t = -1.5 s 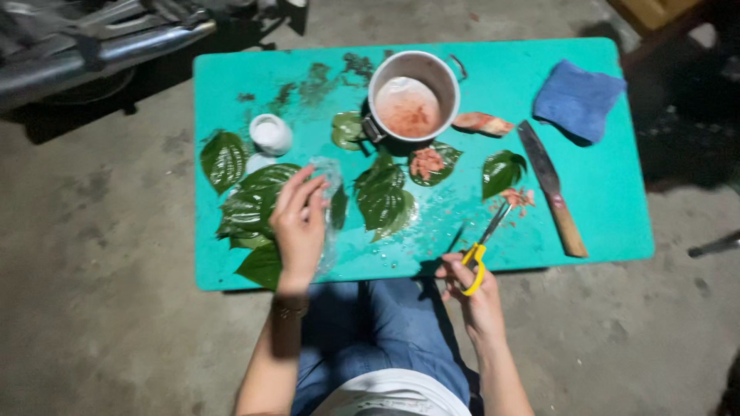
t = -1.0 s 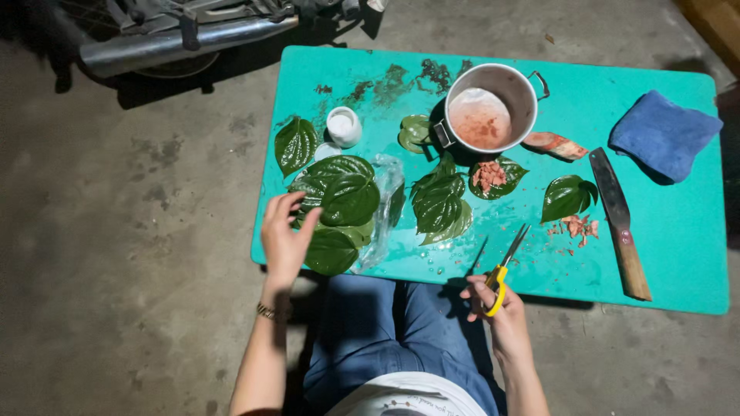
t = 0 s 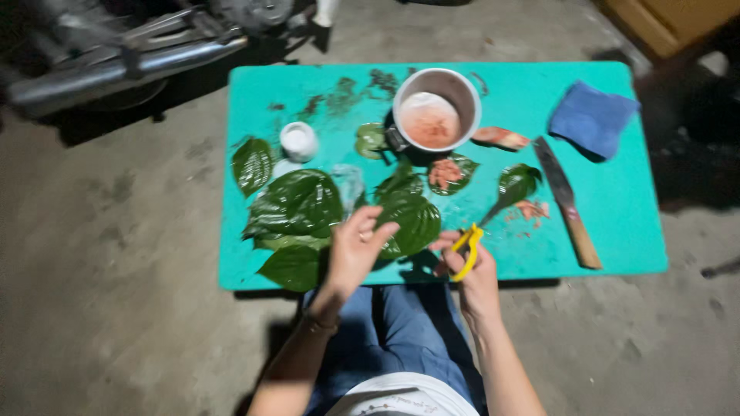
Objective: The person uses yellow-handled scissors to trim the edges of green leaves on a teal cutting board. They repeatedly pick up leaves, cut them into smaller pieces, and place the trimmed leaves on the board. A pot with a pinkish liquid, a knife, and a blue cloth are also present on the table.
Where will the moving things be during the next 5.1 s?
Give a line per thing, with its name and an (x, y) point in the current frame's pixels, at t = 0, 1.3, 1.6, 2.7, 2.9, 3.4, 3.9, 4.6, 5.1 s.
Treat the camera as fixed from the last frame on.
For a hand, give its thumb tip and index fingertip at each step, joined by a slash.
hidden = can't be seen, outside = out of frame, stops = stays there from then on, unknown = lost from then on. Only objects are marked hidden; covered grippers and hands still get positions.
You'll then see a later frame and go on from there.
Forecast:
yellow-handled scissors: (475, 232) (515, 278) (545, 254) (549, 247) (542, 250) (489, 282) (488, 282) (490, 290) (492, 291)
green betel leaf: (408, 223) (489, 249) (492, 257) (488, 264) (490, 266) (484, 239) (481, 241) (477, 243) (479, 250)
left hand: (396, 227)/(387, 210) (494, 248)/(503, 239) (495, 259)/(507, 239) (454, 238)/(462, 220) (487, 265)/(496, 236) (480, 241)/(490, 223) (481, 241)/(489, 220) (475, 244)/(488, 217) (480, 250)/(502, 225)
right hand: (447, 254)/(446, 236) (511, 292)/(491, 300) (510, 269)/(512, 260) (513, 259)/(517, 252) (505, 259)/(508, 254) (486, 309)/(465, 295) (485, 304)/(466, 305) (490, 312)/(474, 315) (495, 314)/(475, 316)

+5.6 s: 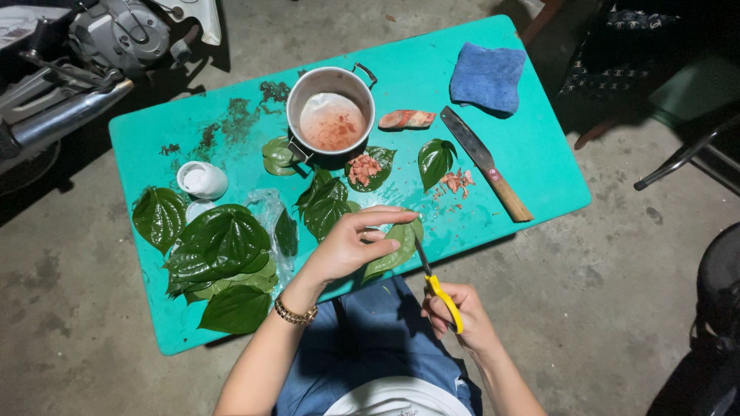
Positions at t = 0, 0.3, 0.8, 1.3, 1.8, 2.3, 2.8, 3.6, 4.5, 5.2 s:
green betel leaf: (394, 246) (399, 232) (403, 231) (405, 232) (399, 227) (393, 225) (394, 226) (398, 235) (340, 209) (312, 220)
left hand: (396, 246)/(412, 215) (399, 235)/(401, 197) (406, 235)/(394, 197) (406, 236)/(398, 199) (401, 235)/(393, 194) (398, 232)/(379, 192) (400, 233)/(383, 191) (401, 245)/(401, 200) (340, 205)/(328, 170) (292, 221)/(276, 196)
right hand: (432, 299)/(426, 312) (432, 309)/(413, 309) (426, 298)/(411, 301) (437, 301)/(416, 305) (442, 304)/(418, 306) (414, 300)/(404, 302) (421, 300)/(409, 308) (430, 297)/(414, 309) (425, 303)/(411, 313) (422, 303)/(409, 314)

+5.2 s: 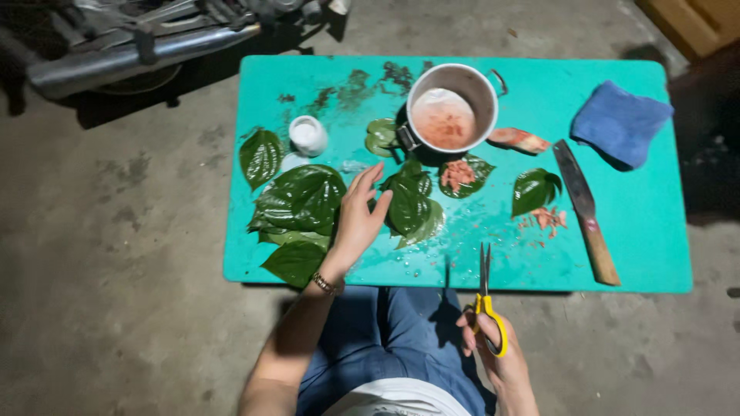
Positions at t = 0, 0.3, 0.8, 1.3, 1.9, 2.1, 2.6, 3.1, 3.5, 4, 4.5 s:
yellow-handled scissors: (484, 298) (478, 289) (467, 285) (464, 283) (487, 219) (498, 222) (518, 286) (558, 257) (566, 248) (561, 252) (550, 249)
dark green betel leaf: (294, 262) (294, 262) (305, 261) (318, 204) (416, 231) (440, 244) (490, 254) (502, 259) (513, 255) (506, 257) (491, 249)
large glossy betel leaf: (312, 196) (312, 196) (312, 196) (330, 185) (316, 185) stops
left hand: (386, 194)/(380, 166) (304, 231)/(302, 220) (293, 254)/(291, 248) (303, 182)/(298, 177) (395, 222)/(394, 213) (446, 247)/(452, 220) (497, 252)/(513, 249) (510, 256)/(533, 244) (501, 279)/(533, 231) (490, 268)/(502, 233) (489, 255)/(503, 234)
right hand: (483, 316)/(463, 321) (475, 304)/(457, 312) (464, 300)/(448, 309) (462, 297)/(445, 306) (452, 243)/(457, 228) (460, 241)/(469, 228) (521, 315)/(492, 302) (524, 277)/(518, 266) (524, 260)/(530, 248) (519, 259)/(528, 254) (530, 269)/(511, 257)

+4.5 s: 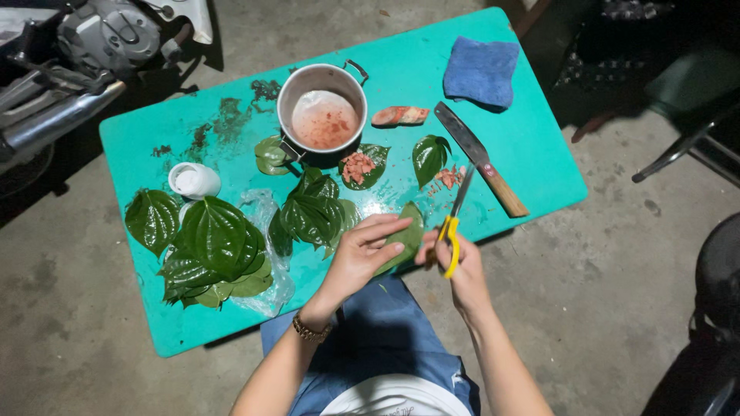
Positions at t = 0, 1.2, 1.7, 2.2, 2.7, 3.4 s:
yellow-handled scissors: (452, 220) (415, 271) (413, 272) stops
dark green betel leaf: (401, 238) (387, 230) (389, 231) (390, 231) (388, 234) (386, 243)
left hand: (400, 245)/(406, 221) (392, 241)/(387, 209) (393, 242)/(390, 213) (390, 243)/(390, 214) (388, 245)/(384, 209) (387, 253)/(392, 217)
right hand: (440, 245)/(425, 238) (416, 297)/(404, 298) (405, 299)/(402, 295) (407, 295)/(398, 297) (409, 296)/(402, 306) (417, 300)/(407, 304)

